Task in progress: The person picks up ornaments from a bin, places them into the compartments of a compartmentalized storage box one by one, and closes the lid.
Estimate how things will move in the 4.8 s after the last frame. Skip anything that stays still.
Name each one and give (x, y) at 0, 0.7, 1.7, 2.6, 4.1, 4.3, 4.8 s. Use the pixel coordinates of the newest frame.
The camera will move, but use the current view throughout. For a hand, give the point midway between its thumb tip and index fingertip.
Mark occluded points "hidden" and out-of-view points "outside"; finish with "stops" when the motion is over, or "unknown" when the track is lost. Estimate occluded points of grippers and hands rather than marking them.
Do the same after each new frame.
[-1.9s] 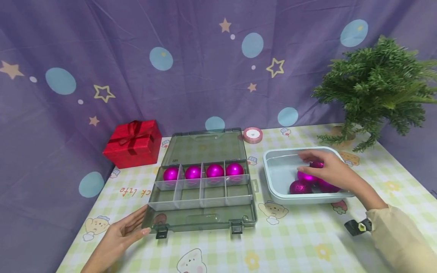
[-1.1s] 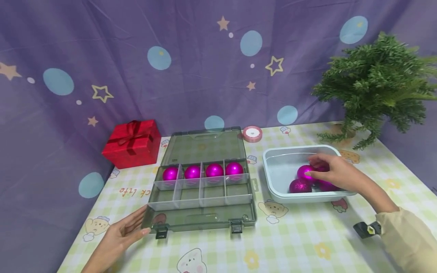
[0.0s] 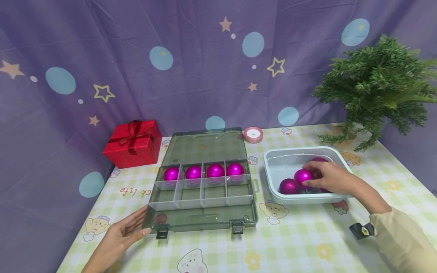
smooth magenta ball ornament: (304, 178) (302, 169) (291, 158) (266, 158) (243, 172) (241, 174) (240, 188)
right hand: (297, 177) (297, 168) (286, 158) (262, 157) (237, 171) stops

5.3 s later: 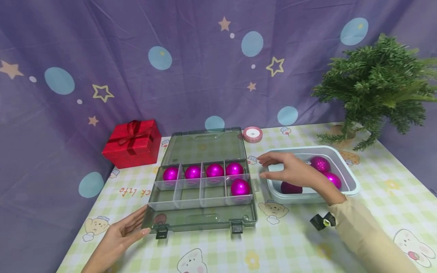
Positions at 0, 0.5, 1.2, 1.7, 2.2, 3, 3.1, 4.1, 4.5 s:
textured magenta ball ornament: (291, 187) (291, 187) (291, 187) (291, 186) (291, 183) (287, 170) (286, 168) (262, 165) (247, 168)
right hand: (254, 168) (275, 168) (288, 181) (285, 185) (286, 181) (284, 168) (283, 167) (259, 163) (243, 166)

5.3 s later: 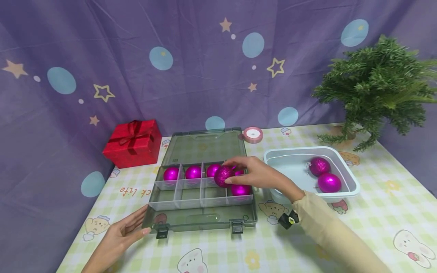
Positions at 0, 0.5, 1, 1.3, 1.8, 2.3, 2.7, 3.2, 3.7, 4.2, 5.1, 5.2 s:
textured magenta ball ornament: (224, 176) (217, 181) (211, 187) stops
textured magenta ball ornament: (320, 167) (320, 167) (320, 167) (320, 167) (320, 167) (320, 167) (320, 167) (320, 167) (319, 167) (316, 168) (303, 165) (301, 165)
right hand: (219, 174) (212, 179) (213, 179) (216, 177) (236, 170) (267, 164) (296, 161) (310, 159) (310, 160) (308, 166) (297, 162) (296, 162)

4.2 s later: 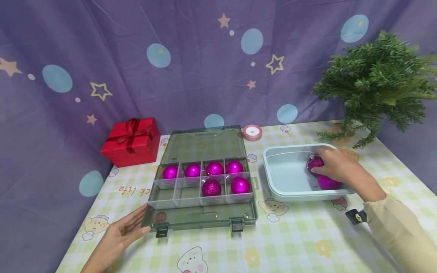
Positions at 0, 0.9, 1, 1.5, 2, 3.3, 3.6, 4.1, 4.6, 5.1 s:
textured magenta ball ornament: (315, 165) (302, 163) (300, 163) (290, 161) (277, 161) (235, 166) (224, 170) (210, 174) (202, 177) (194, 177)
right hand: (307, 164) (296, 160) (295, 160) (287, 159) (274, 159) (229, 164) (219, 167) (204, 171) (196, 174) (187, 175)

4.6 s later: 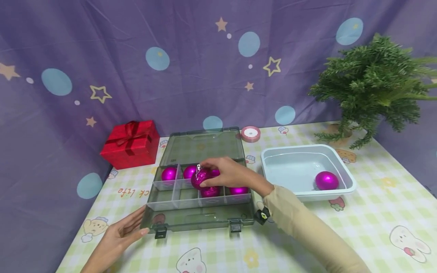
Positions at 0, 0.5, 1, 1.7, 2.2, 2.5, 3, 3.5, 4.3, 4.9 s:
textured magenta ball ornament: (201, 178) (193, 178) (186, 192) stops
right hand: (194, 175) (186, 176) (183, 179) (208, 168) (245, 160) (267, 160) (292, 161) (304, 164) (315, 172) (312, 177)

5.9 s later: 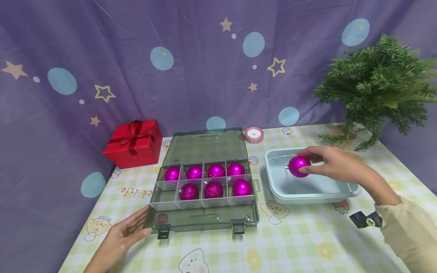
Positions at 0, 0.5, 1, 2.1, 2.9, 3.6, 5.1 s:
smooth magenta ball ornament: (299, 166) (274, 163) (249, 164) (208, 171) (184, 177) (170, 182) (168, 194)
right hand: (294, 164) (270, 162) (244, 162) (201, 169) (177, 174) (163, 180) (175, 169)

